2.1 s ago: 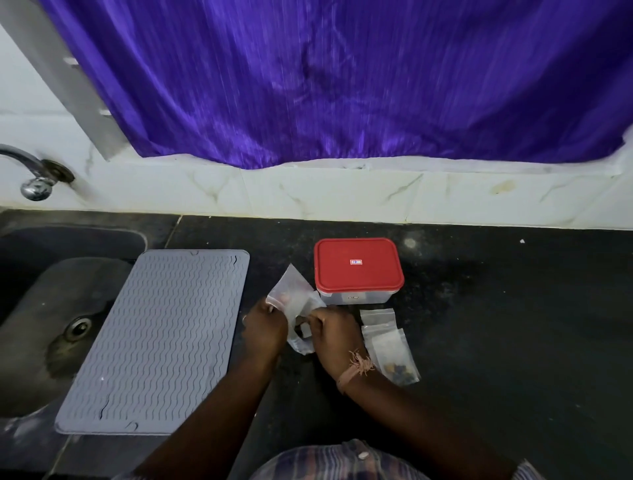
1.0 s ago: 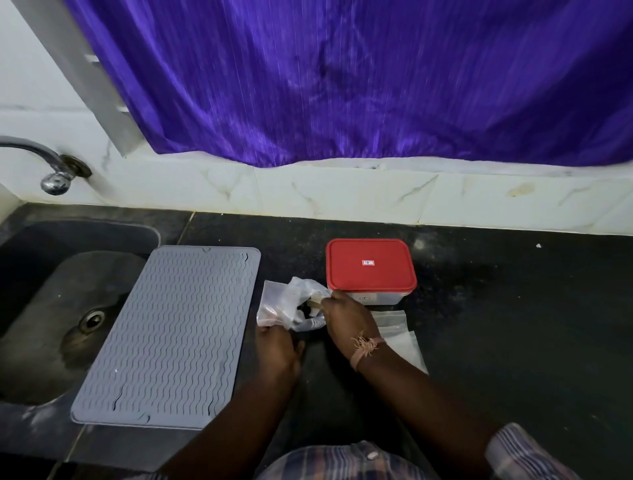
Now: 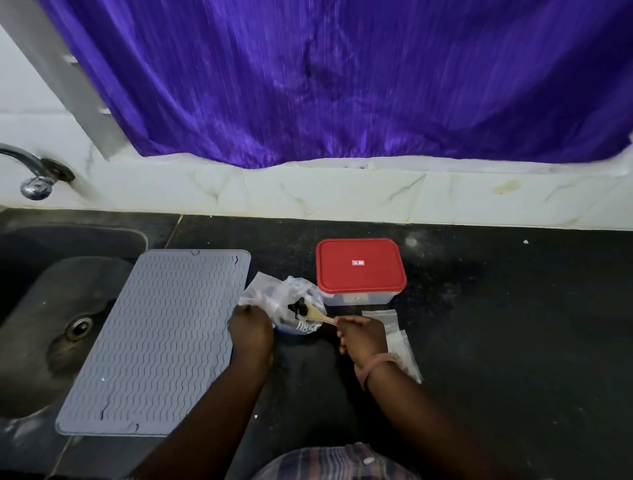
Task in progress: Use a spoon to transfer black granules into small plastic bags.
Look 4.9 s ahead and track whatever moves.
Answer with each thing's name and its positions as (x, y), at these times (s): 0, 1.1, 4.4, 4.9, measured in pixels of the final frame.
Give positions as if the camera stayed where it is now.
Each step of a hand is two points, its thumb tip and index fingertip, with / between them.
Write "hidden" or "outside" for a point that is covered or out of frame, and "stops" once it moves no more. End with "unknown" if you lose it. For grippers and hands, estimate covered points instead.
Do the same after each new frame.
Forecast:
small wooden spoon: (327, 320) (305, 291) (320, 310) (326, 326)
small clear zip bag: (258, 292) (288, 284) (269, 297) (271, 295)
left hand: (253, 310)/(260, 311) (280, 288)/(283, 275) (270, 315)/(269, 310) (276, 297)/(280, 301)
right hand: (336, 321)/(333, 325) (311, 300)/(309, 304) (328, 316)/(324, 319) (333, 328)/(328, 330)

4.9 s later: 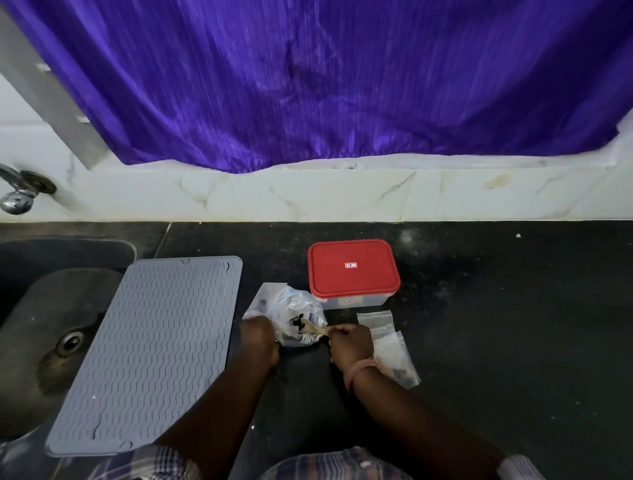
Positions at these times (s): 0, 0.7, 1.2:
small wooden spoon: (320, 331) (310, 307) (291, 287)
large plastic bag with blue zipper: (298, 317) (289, 328) (289, 328)
small clear zip bag: (263, 302) (263, 288) (270, 279)
left hand: (268, 303)/(272, 308) (250, 294)/(262, 307) (264, 290)/(276, 284)
right hand: (327, 332)/(322, 334) (322, 304)/(317, 318) (301, 289)/(296, 293)

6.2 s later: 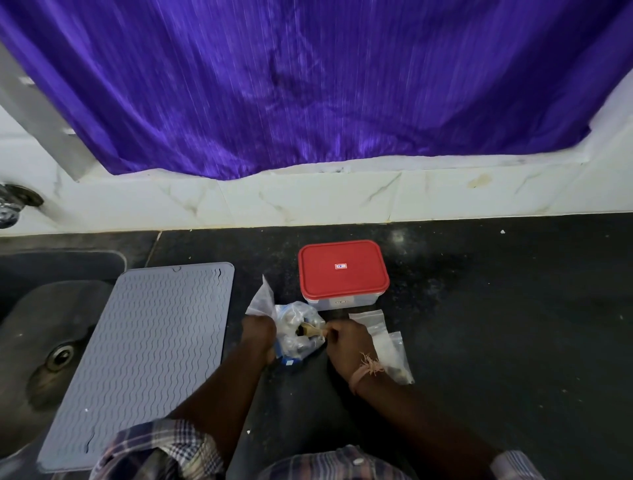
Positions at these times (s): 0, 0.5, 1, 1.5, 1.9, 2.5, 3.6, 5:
small wooden spoon: (318, 332) (319, 337) (329, 327) (315, 307) (296, 295) (293, 299) (316, 342) (316, 342)
small clear zip bag: (261, 301) (260, 297) (257, 292) (261, 292) (268, 291) (268, 300) (344, 315) (422, 356)
right hand: (331, 336)/(324, 339) (333, 345)/(327, 341) (342, 331)/(334, 333) (326, 306)/(322, 316) (306, 293)/(297, 297) (310, 308)/(300, 301) (359, 294)/(357, 291) (428, 333)/(422, 331)

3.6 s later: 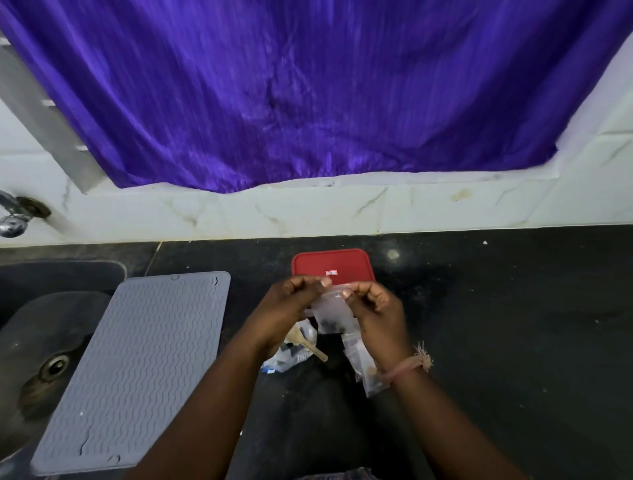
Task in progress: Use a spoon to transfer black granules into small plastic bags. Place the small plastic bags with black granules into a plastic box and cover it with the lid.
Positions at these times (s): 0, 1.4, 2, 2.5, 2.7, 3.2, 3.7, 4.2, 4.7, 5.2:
small wooden spoon: (309, 345) (309, 345) (309, 345) (309, 345) (309, 345) (304, 345) (396, 318) (384, 315) stops
large plastic bag with blue zipper: (291, 349) (291, 349) (291, 349) (291, 349) (291, 349) (283, 337) (294, 339) (306, 335) (297, 323) (283, 323)
small clear zip bag: (332, 310) (522, 366) (478, 376) (426, 371) (364, 363) stops
left hand: (326, 282)/(331, 287) (403, 324)/(410, 331) (389, 347)/(389, 354) (366, 362)/(367, 353) (353, 354)/(359, 349) (292, 339)/(254, 349) (283, 354)/(271, 347) (292, 338)/(290, 337) (275, 316)/(277, 304) (244, 311)/(250, 309)
right hand: (348, 294)/(346, 291) (412, 331)/(406, 329) (408, 347)/(403, 352) (395, 345)/(399, 344) (365, 334)/(374, 322) (314, 346)/(314, 350) (406, 334)/(399, 334) (349, 310)/(348, 320) (309, 319)/(320, 324) (287, 329)/(300, 326)

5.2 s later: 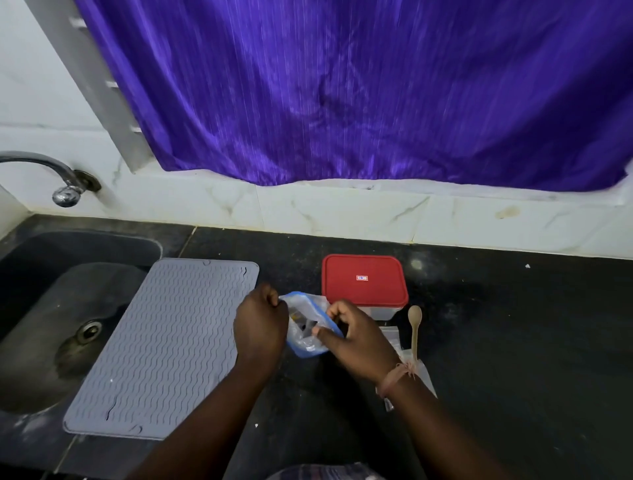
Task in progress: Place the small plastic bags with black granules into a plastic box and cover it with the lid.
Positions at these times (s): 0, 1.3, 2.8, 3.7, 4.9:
large plastic bag with blue zipper: (310, 324) (323, 321) (316, 307) (305, 278) (318, 306)
left hand: (273, 306)/(279, 305) (291, 298)/(315, 327) (280, 297)/(292, 298) (266, 278)/(280, 272) (273, 294)/(296, 296)
right hand: (315, 331)/(328, 329) (365, 309)/(353, 300) (343, 299)/(344, 276) (332, 304)/(331, 298) (362, 271)/(350, 274)

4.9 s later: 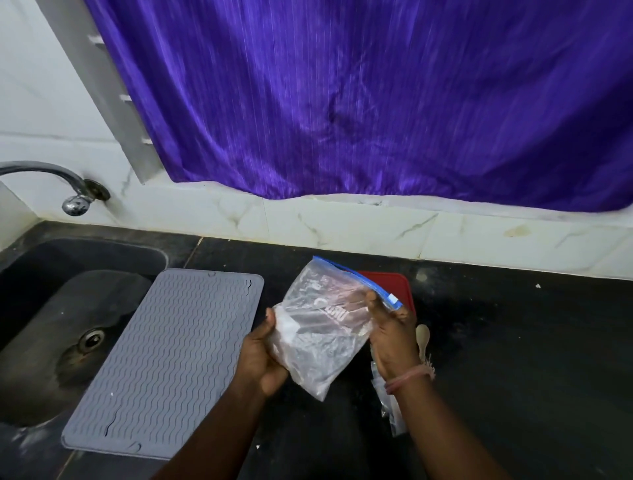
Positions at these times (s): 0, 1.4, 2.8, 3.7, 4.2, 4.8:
large plastic bag with blue zipper: (324, 326) (311, 311) (337, 355) (326, 352) (343, 330) (306, 344)
left hand: (278, 312)/(301, 314) (271, 286)/(276, 283) (346, 308)/(347, 290) (339, 309)/(341, 308) (308, 312)/(309, 311) (271, 322)/(282, 320)
right hand: (370, 292)/(358, 294) (351, 342)/(347, 322) (352, 302)/(351, 297) (353, 304)/(348, 305) (381, 292)/(378, 296) (342, 298)/(338, 300)

